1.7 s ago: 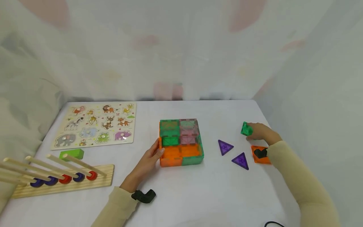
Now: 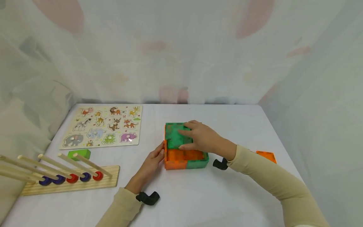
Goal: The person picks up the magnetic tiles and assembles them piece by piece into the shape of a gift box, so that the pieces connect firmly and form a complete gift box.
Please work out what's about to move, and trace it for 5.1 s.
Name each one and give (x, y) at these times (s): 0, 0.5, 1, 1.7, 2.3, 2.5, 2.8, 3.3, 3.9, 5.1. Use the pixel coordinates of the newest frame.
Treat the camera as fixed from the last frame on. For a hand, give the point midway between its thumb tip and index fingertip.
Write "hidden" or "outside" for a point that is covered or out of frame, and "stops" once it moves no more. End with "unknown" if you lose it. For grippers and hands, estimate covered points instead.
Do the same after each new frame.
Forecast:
green square magnetic tile: (181, 137) (176, 146) (176, 148) stops
orange square magnetic tile: (267, 158) (267, 158) (267, 158) (267, 158) (267, 158) (266, 159) (266, 159) (266, 155) (240, 140) (196, 148)
right hand: (175, 140) (169, 150) (169, 152) (169, 153) (196, 133) (222, 134) (249, 155) (259, 157) (232, 143) (189, 154)

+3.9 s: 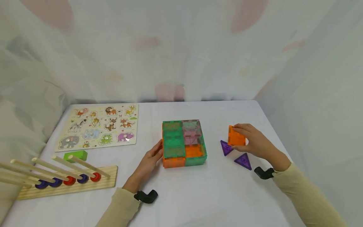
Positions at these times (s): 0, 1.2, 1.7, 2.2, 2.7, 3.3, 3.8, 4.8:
orange square magnetic tile: (237, 137) (193, 145) stops
purple triangular magnetic tile: (226, 148) (226, 148) (226, 148) (227, 148) (227, 147) (226, 145) (221, 133) (184, 129)
right hand: (230, 140) (187, 152) (190, 153) (201, 143) (222, 145) (221, 149) (218, 135) (181, 131)

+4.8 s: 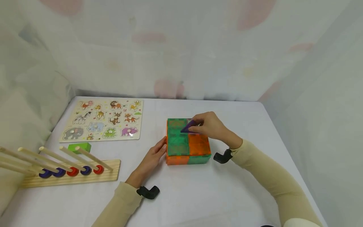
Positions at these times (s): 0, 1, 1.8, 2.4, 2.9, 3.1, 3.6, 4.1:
purple triangular magnetic tile: (190, 127) (178, 131) stops
right hand: (186, 129) (172, 132) (173, 132) (208, 129) (240, 162) (243, 163) (243, 161) (240, 159)

